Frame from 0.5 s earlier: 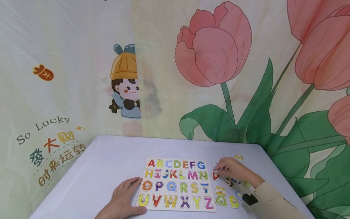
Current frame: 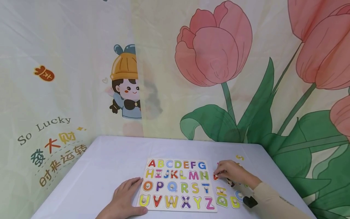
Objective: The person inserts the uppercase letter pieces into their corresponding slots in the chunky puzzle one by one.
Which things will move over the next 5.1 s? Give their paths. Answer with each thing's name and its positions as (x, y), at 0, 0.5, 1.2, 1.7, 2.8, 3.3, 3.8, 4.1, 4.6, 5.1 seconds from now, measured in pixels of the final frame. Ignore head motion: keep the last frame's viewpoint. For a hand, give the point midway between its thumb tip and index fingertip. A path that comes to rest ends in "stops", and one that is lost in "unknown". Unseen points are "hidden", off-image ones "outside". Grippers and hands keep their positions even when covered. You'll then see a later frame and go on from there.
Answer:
red letter A piece: (216, 176) (217, 176) (206, 174) (179, 168) (152, 164) stops
right hand: (214, 178) (215, 176) (204, 174) (176, 169) (151, 164) stops

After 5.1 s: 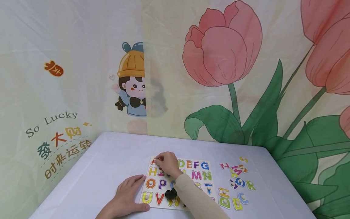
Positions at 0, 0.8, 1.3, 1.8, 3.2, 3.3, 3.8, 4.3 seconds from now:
pink letter Z piece: (225, 165) (225, 165) (225, 165) hidden (212, 166) (210, 169) (212, 197) (212, 204)
right hand: (153, 161) (152, 161) (153, 161) (197, 158) (210, 166) (208, 169) (209, 196) (208, 206)

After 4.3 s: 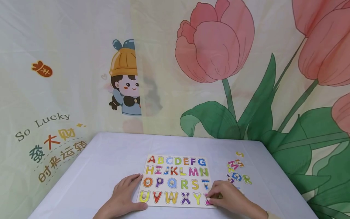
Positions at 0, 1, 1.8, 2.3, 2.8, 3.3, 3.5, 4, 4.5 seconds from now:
yellow-green letter H piece: hidden (221, 187) (220, 187) (214, 181) (193, 173) (175, 170) (164, 169) (151, 169) (150, 170)
right hand: (205, 202) (221, 189) (218, 189) (212, 181) (192, 174) (173, 171) (161, 169) (149, 168) (148, 170)

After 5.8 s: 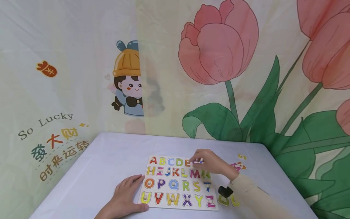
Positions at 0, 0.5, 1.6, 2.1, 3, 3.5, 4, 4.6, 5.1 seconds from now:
yellow letter Y piece: (233, 172) (233, 172) (229, 171) (222, 172) (224, 171) (221, 170) (208, 187) (198, 198) (198, 199)
right hand: (190, 166) (230, 170) (227, 172) (222, 173) (223, 172) (220, 172) (207, 188) (196, 203) (197, 202)

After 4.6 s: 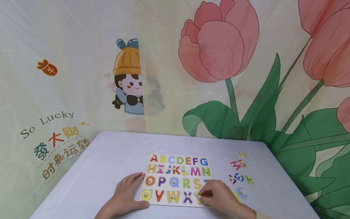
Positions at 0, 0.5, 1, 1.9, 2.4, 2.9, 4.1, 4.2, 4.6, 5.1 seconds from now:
purple letter F piece: (232, 179) (232, 179) (233, 179) (230, 179) (225, 176) (225, 176) (206, 162) (202, 161) (196, 161) (195, 161)
right hand: (197, 200) (198, 199) (230, 181) (228, 180) (223, 177) (223, 175) (206, 162) (201, 161) (195, 160) (193, 161)

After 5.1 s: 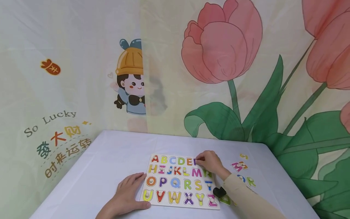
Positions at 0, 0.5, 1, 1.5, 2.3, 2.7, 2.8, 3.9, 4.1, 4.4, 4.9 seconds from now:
pink letter M piece: (237, 167) (237, 166) (236, 165) (232, 165) (199, 170) (196, 172) stops
right hand: (194, 162) (221, 159) (238, 168) (232, 166) (198, 170) (195, 172) (195, 172) (208, 167) (226, 165) (243, 165) (241, 167)

